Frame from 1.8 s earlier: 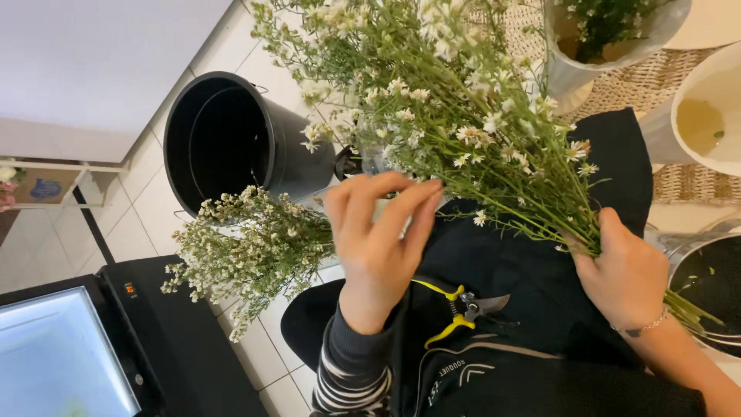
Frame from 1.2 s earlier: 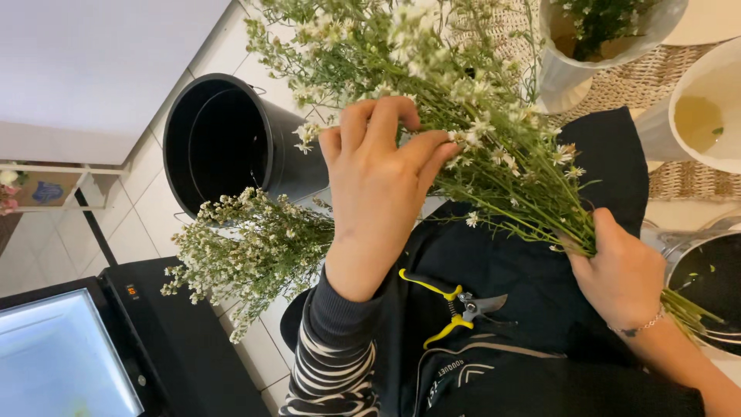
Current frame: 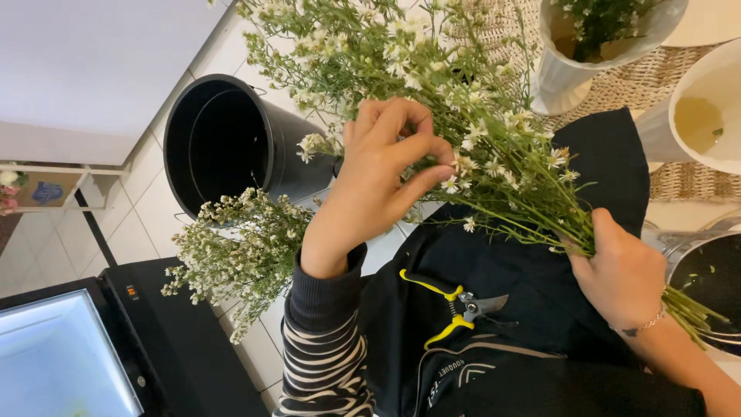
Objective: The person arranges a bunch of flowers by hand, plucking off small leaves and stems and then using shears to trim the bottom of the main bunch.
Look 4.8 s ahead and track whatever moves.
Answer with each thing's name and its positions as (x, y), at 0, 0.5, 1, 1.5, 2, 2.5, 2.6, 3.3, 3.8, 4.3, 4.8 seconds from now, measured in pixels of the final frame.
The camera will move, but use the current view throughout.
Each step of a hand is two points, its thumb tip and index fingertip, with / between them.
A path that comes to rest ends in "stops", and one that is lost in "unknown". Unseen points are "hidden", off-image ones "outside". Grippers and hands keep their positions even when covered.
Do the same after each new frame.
bunch of white daisy-like flowers: (457, 104) (447, 112) (455, 102) (460, 100) (554, 70) (506, 73) (493, 72) (482, 85) (476, 85) (460, 93) (462, 92)
left hand: (455, 167)/(444, 164) (451, 215)/(453, 209) (302, 230)/(308, 232) (364, 168)/(370, 159) (401, 199)/(409, 195) (501, 270)/(505, 254) (510, 244)/(511, 227) (351, 193)/(343, 195) (384, 183)/(388, 191) (511, 195)/(515, 178) (514, 188)/(505, 193)
right hand: (567, 243)/(601, 237) (573, 244)/(599, 238) (570, 239)/(604, 234) (570, 244)/(602, 225) (633, 202)/(668, 188) (589, 207)/(620, 188) (584, 210)/(604, 192) (583, 212)/(596, 195) (584, 210)/(596, 193) (579, 215)/(588, 194) (577, 221)/(588, 193)

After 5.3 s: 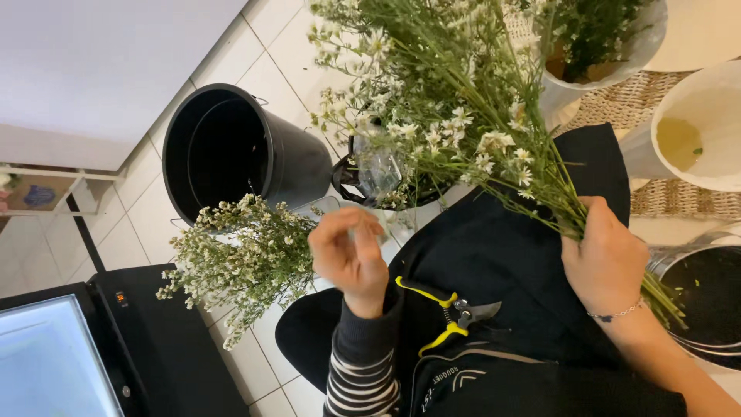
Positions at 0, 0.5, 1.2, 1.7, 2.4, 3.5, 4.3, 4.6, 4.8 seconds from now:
bunch of white daisy-like flowers: (469, 98) (464, 99) (458, 97) (456, 97) (452, 97) (448, 98) (439, 98) (434, 94) (437, 92)
left hand: (357, 222)/(358, 221) (424, 194)/(420, 189) (479, 153)/(468, 145) (476, 158)/(459, 148) (488, 175)/(461, 162) (475, 166)/(455, 158) (475, 166)/(463, 164) stops

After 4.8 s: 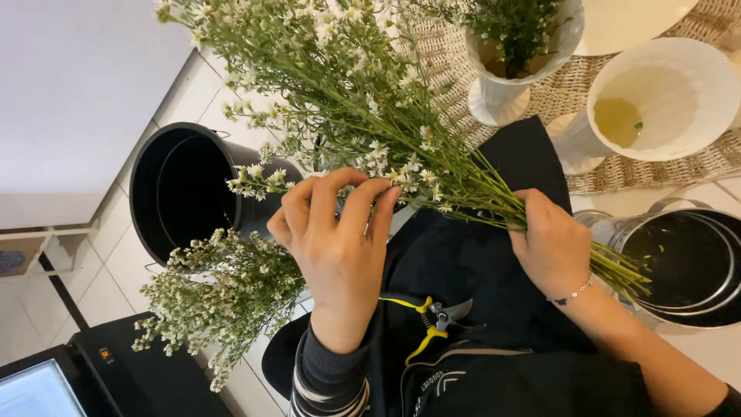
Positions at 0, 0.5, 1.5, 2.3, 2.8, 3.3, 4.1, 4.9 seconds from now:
bunch of white daisy-like flowers: (376, 110) (375, 110) (386, 109) (351, 133) (359, 142) (443, 113) (448, 112) (451, 100)
left hand: (396, 180)/(385, 186) (384, 176)/(384, 192) (298, 213)/(294, 216) (390, 241)/(389, 232) (395, 245)/(397, 230) (397, 245)/(398, 241) (338, 284)/(343, 279) (322, 268)/(308, 268)
right hand: (516, 220)/(521, 200) (516, 220)/(520, 200) (517, 219)/(522, 199) (509, 217)/(513, 196) (505, 271)/(513, 270) (530, 257)/(536, 264) (547, 251)/(547, 231) (551, 262)/(554, 242)

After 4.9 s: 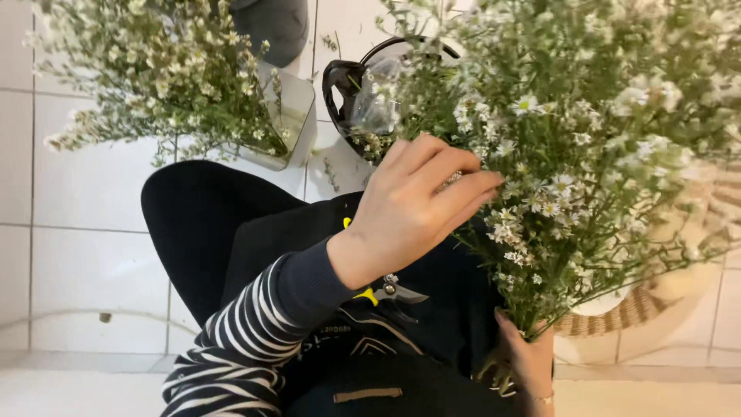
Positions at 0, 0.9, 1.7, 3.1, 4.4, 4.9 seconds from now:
bunch of white daisy-like flowers: (567, 151) (580, 143) (599, 148) (595, 152) (611, 152) (608, 153)
left hand: (494, 186)/(496, 175) (482, 168)/(480, 177) (426, 133)/(420, 128) (505, 207)/(502, 202) (439, 138)/(421, 152) (546, 206)/(553, 191)
right hand: (500, 315)/(508, 303) (502, 312)/(520, 305) (506, 315)/(519, 323) (503, 315)/(521, 331) (505, 316)/(525, 336) (505, 316)/(520, 325)

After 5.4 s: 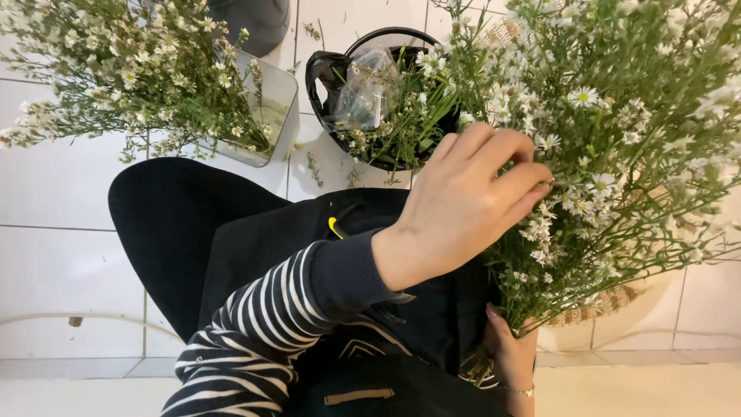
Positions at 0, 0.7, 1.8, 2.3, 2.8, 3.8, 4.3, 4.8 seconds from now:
bunch of white daisy-like flowers: (581, 151) (578, 151) (577, 150) (578, 150) (575, 150) (582, 150) (580, 152) (563, 154)
left hand: (547, 181)/(539, 176) (533, 162)/(542, 167) (507, 186)/(519, 165) (518, 197)/(512, 184) (504, 206)/(496, 201) (421, 124)/(424, 125) (497, 175)/(493, 164) (530, 212)/(527, 203)
right hand: (491, 308)/(502, 297) (489, 308)/(497, 305) (488, 307)/(499, 314) (488, 308)/(500, 320) (488, 307)/(497, 313) (489, 306)/(500, 309) (490, 306)/(499, 310) (488, 306)/(496, 294)

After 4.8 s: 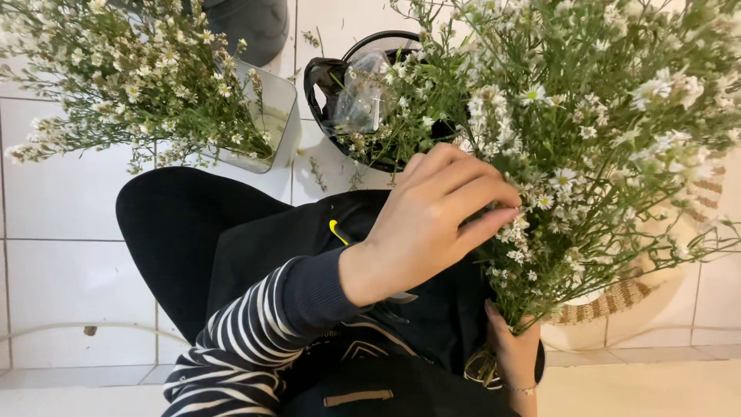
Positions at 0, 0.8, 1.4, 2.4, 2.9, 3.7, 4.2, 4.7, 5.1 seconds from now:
left hand: (516, 209)/(513, 201) (474, 144)/(475, 132) (526, 184)/(526, 184) (535, 186)/(527, 186) (521, 205)/(511, 193) (560, 180)/(557, 177) (544, 159)/(542, 177) (525, 210)/(511, 202) (520, 219)/(509, 211)

